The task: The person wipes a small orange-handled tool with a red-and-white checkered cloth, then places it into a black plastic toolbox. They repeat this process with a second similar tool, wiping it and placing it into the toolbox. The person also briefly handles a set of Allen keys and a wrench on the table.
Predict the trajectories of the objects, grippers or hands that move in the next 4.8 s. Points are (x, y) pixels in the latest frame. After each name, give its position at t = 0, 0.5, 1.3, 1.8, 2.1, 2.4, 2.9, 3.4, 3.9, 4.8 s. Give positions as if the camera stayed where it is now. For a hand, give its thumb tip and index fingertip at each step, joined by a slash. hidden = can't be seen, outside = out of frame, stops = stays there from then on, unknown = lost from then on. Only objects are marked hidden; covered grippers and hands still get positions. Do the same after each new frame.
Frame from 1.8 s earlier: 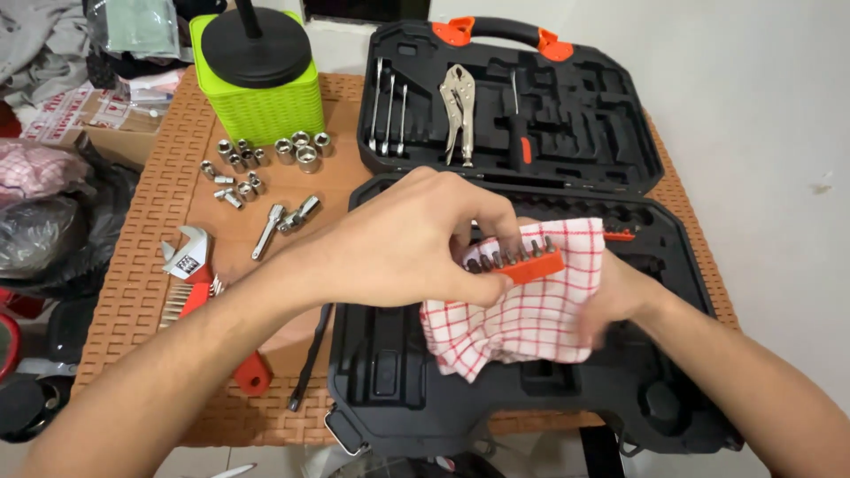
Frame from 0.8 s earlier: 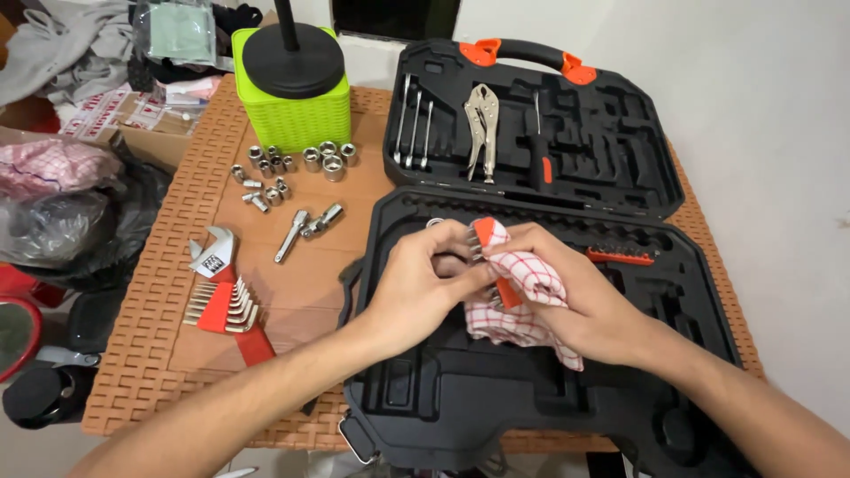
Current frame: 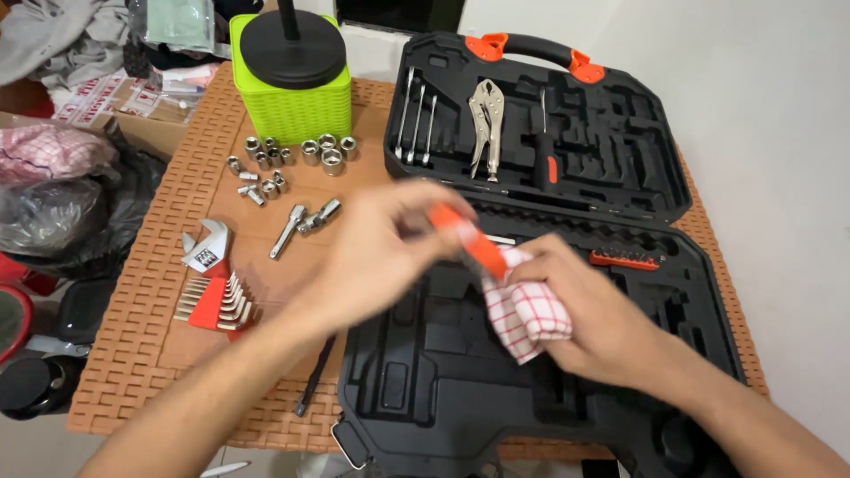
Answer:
orange screwdriver bit holder: (470, 242) (481, 262) (476, 238) (489, 264) (460, 229) (489, 269) (470, 230) (429, 183) (474, 236) (505, 245)
red-and-white checkered cloth: (526, 308) (509, 305) (512, 311) (505, 300) (508, 317) (516, 294) (581, 271) (520, 306) (563, 275) (571, 300)
left hand: (469, 228)/(470, 214) (496, 277)/(496, 257) (454, 214)/(457, 202) (483, 255)/(482, 247) (445, 210)/(443, 199) (475, 248)/(473, 242) (445, 211)/(449, 199) (399, 163)/(401, 151) (454, 215)/(448, 206) (467, 231)/(462, 220)
right hand: (543, 317)/(511, 288) (521, 325)/(490, 299) (544, 330)/(510, 313) (527, 321)/(499, 297) (540, 329)/(523, 316) (529, 309)/(505, 283) (593, 274)/(585, 274) (537, 330)/(497, 303) (588, 235)/(571, 247) (568, 276)/(564, 281)

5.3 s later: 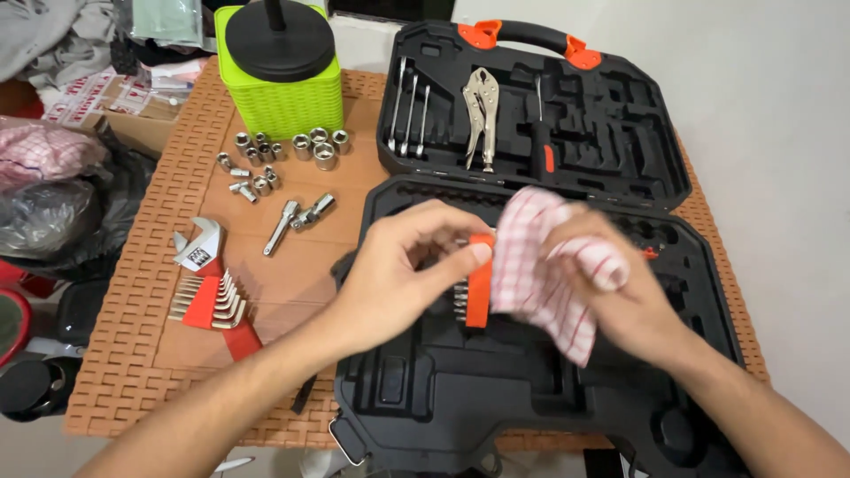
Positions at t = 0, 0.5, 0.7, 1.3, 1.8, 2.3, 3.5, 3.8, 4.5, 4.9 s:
orange screwdriver bit holder: (477, 280) (514, 251) (520, 234) (493, 226) (496, 225) (500, 249) (481, 227) (495, 247) (502, 259) (509, 262)
red-and-white checkered cloth: (551, 272) (522, 324) (528, 315) (521, 317) (533, 286) (577, 263) (546, 255) (540, 270) (515, 308) (543, 299)
left hand: (483, 247)/(489, 240) (491, 262)/(476, 231) (500, 286)/(488, 251) (477, 255)/(465, 237) (482, 258)/(481, 222) (484, 271)/(478, 253) (476, 259)/(460, 222) (486, 270)/(474, 241) (494, 286)/(488, 254) (495, 288)/(498, 256)
right hand: (567, 257)/(551, 260) (518, 298)/(503, 302) (525, 274)/(505, 274) (522, 302)/(496, 298) (548, 268)/(524, 269) (587, 235)/(571, 245) (590, 209)/(551, 174) (582, 240)/(545, 207) (517, 276)/(515, 218) (537, 252)/(534, 247)

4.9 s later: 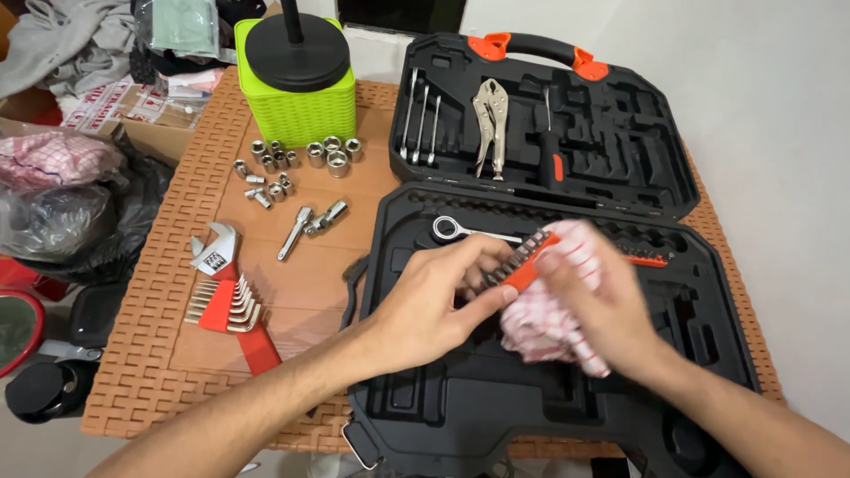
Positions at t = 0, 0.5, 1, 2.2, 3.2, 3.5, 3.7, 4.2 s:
orange screwdriver bit holder: (522, 268) (506, 256) (489, 294) (492, 259) (502, 243) (506, 251) (508, 253) (537, 346)
red-and-white checkered cloth: (555, 305) (544, 269) (535, 256) (582, 209) (600, 222) (597, 226) (593, 229) (622, 220)
left hand: (508, 294)/(511, 262) (499, 271)/(496, 250) (494, 274)/(512, 251) (486, 269)/(494, 245) (490, 251)/(485, 223) (495, 262)/(481, 218) (497, 267)/(487, 222) (513, 338)/(540, 236)
right hand: (549, 259)/(546, 254) (545, 272)/(550, 219) (512, 295)/(534, 264) (592, 244)/(561, 220) (632, 220)/(609, 176) (634, 228)/(605, 178) (628, 236)/(598, 184) (654, 229)/(659, 184)

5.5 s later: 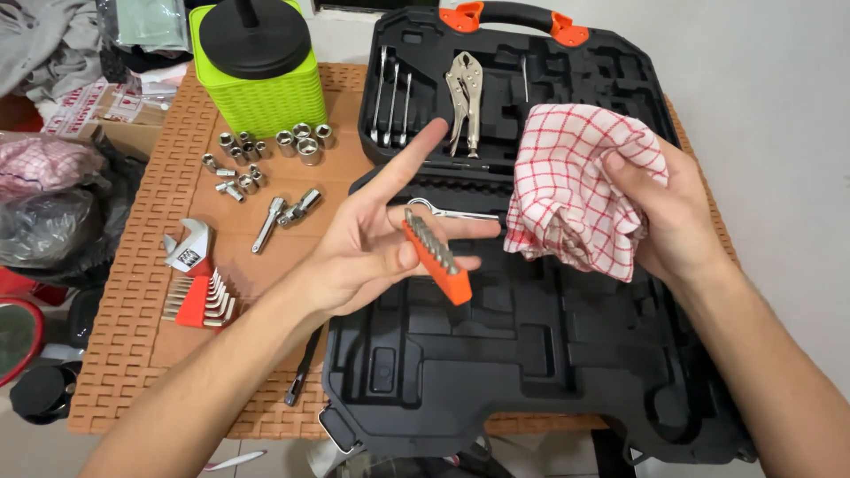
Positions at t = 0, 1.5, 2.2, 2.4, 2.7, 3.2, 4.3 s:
orange screwdriver bit holder: (437, 259) (427, 185) (457, 247) (470, 243) (461, 240) (448, 249) (442, 238)
red-and-white checkered cloth: (582, 190) (569, 249) (526, 246) (530, 264) (558, 197) (521, 192) (526, 210)
left hand: (417, 255)/(434, 129) (425, 198)/(384, 134) (465, 254)/(437, 208) (475, 259)/(441, 222) (469, 252)/(439, 217) (460, 253)/(437, 233) (444, 226)/(440, 185)
right hand: (607, 159)/(589, 137) (582, 204)/(564, 203) (545, 227)/(516, 199) (565, 233)/(532, 209) (588, 211)/(583, 170) (553, 220)/(527, 183) (562, 210)/(531, 169)

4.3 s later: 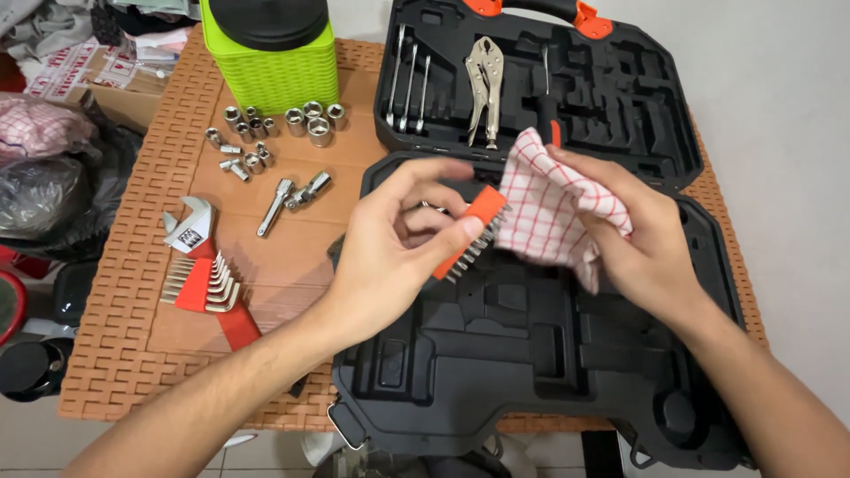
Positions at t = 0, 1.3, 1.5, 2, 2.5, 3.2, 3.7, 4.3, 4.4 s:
orange screwdriver bit holder: (469, 234) (413, 147) (410, 146) (433, 179) (231, 94) outside (125, 166) (535, 236) (656, 174)
red-and-white checkered cloth: (555, 208) (569, 216) (608, 199) outside (670, 269) (247, 217) (251, 346) stops
left hand: (474, 221)/(469, 177) (392, 149)/(370, 132) (390, 147)/(365, 131) (412, 172)/(390, 148) (27, 108)/(55, 66) outside (62, 182)/outside (492, 253)/(481, 214) (404, 201)/(368, 204)
right hand: (590, 210)/(561, 165) (599, 190)/(579, 158) (619, 197)/(651, 134) outside (714, 191)/(667, 186) (187, 270)/(162, 247) (349, 234)/(323, 219) (556, 247)/(557, 224) (681, 203)/(675, 173)

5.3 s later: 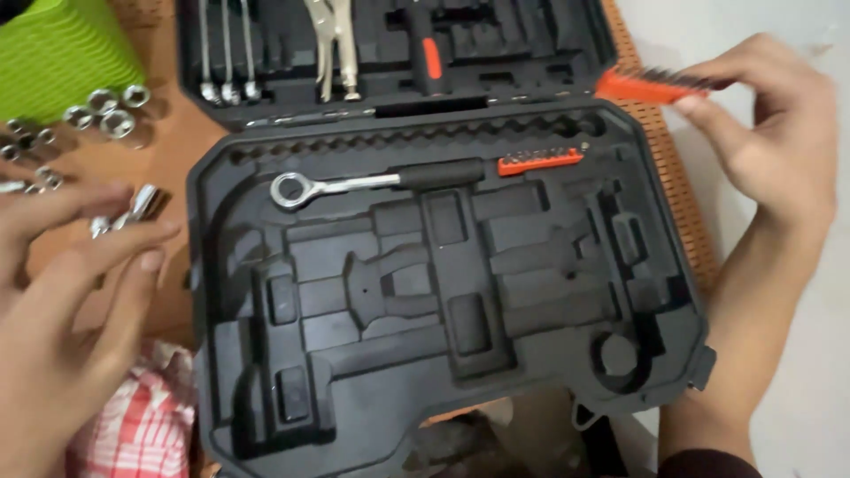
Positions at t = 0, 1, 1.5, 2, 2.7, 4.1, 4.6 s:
orange screwdriver bit holder: (653, 88) (663, 126) (553, 238) (557, 170) (572, 157) outside (517, 11)
right hand: (672, 94)/(683, 79) (684, 127)/(701, 131) (585, 245)/(577, 233) (581, 174)/(580, 161) (598, 153)/(594, 140) (521, 17)/(535, 9) (521, 47)/outside

